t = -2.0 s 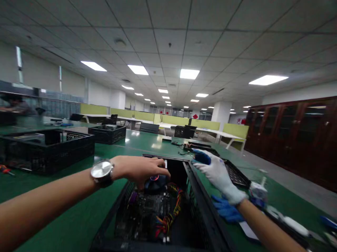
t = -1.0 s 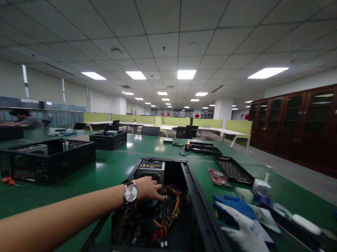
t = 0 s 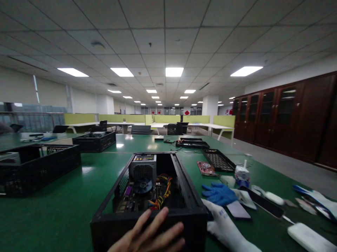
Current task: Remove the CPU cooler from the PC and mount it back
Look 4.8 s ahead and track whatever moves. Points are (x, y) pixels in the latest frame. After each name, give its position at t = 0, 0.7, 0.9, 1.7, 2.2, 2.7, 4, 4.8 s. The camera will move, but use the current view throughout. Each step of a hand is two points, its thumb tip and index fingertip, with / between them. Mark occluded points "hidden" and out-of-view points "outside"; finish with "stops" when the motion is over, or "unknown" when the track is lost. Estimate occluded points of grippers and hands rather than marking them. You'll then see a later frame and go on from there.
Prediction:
black open PC case: (151, 200) (156, 160) (157, 160) (156, 161) (156, 161) (158, 161) (150, 215) (152, 205)
round black CPU cooler: (142, 186) (142, 186) (142, 186) (142, 186) (142, 186) (142, 186) (142, 186) (129, 209)
small square CPU chip: hidden (189, 222) (191, 217) (172, 223) (173, 223) hidden hidden (172, 185)
left hand: (151, 247)/(174, 248) (161, 172)/(172, 167) (159, 182)/(170, 177) (155, 208)/(160, 200) (155, 202)/(160, 195) (158, 157)/(156, 153) outside (118, 231)/(153, 196)
right hand: (199, 223)/(191, 199) (191, 233)/(187, 206) (192, 227)/(188, 203) (176, 237)/(165, 208) (175, 229)/(166, 214) (180, 220)/(171, 205) (202, 201)/(201, 190) (178, 193)/(170, 184)

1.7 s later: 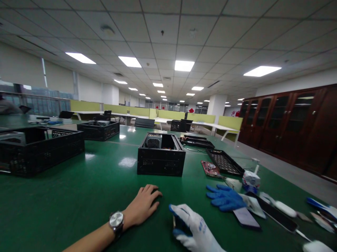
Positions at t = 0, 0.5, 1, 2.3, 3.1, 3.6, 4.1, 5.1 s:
black open PC case: (162, 155) (162, 155) (162, 156) (158, 216) (158, 203) stops
round black CPU cooler: (151, 187) (151, 187) (151, 187) (151, 187) (135, 207) (86, 199) (86, 206) (146, 216)
small square CPU chip: (175, 222) (177, 222) hidden hidden (182, 184) hidden hidden (225, 188)
left hand: (157, 203)/(162, 196) (158, 197)/(163, 191) (163, 152)/(161, 147) outside (121, 228)/(162, 194) (64, 241)/(123, 170) (56, 249)/(120, 183) (129, 229)/(171, 206)
right hand: (180, 237)/(170, 206) (179, 228)/(170, 212) (184, 220)/(175, 203) (209, 202)/(207, 191) (189, 194)/(179, 183) unknown

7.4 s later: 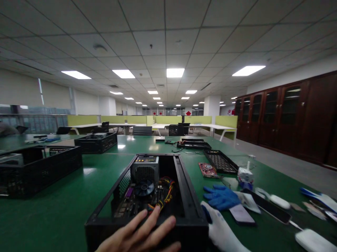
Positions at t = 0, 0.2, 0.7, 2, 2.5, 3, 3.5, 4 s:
black open PC case: (150, 203) (155, 183) (165, 160) stops
left hand: (147, 245)/(174, 241) (156, 207)/(173, 199) (167, 167)/(177, 161) (152, 249)/(163, 231) (151, 250)/(163, 231) (154, 246)/(164, 229) (157, 212)/(164, 199) (164, 155)/(161, 151)
right hand: (204, 221)/(198, 211) (199, 216)/(197, 202) (197, 219)/(196, 207) (196, 212)/(195, 207) (196, 212)/(194, 209) (197, 213)/(197, 202) stops

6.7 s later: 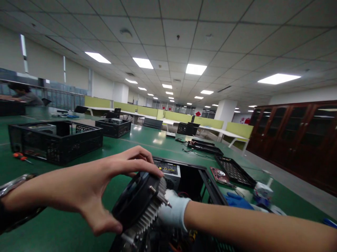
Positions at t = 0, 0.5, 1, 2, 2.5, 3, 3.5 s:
round black CPU cooler: (141, 205) (143, 212) (144, 207) (157, 210) (152, 213) stops
left hand: (114, 230)/(158, 175) (114, 235)/(157, 188) (120, 251)/(168, 200) (152, 221)/(180, 210) (155, 217)/(180, 212) (157, 213)/(175, 210) (155, 215)/(176, 213)

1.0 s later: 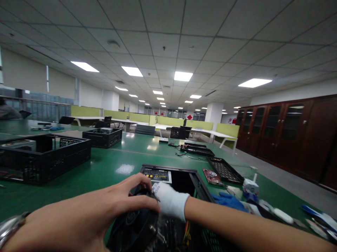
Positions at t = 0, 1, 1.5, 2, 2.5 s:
round black CPU cooler: (136, 220) (151, 222) (146, 226) stops
left hand: outside/(156, 209) (144, 235)/(173, 218) (148, 230)/(173, 220) (150, 225)/(168, 219) (148, 227)/(169, 222)
right hand: (144, 217)/(143, 205) (228, 207)/(226, 204) (222, 230)/(217, 218) (222, 232)/(216, 216) (216, 240)/(212, 225)

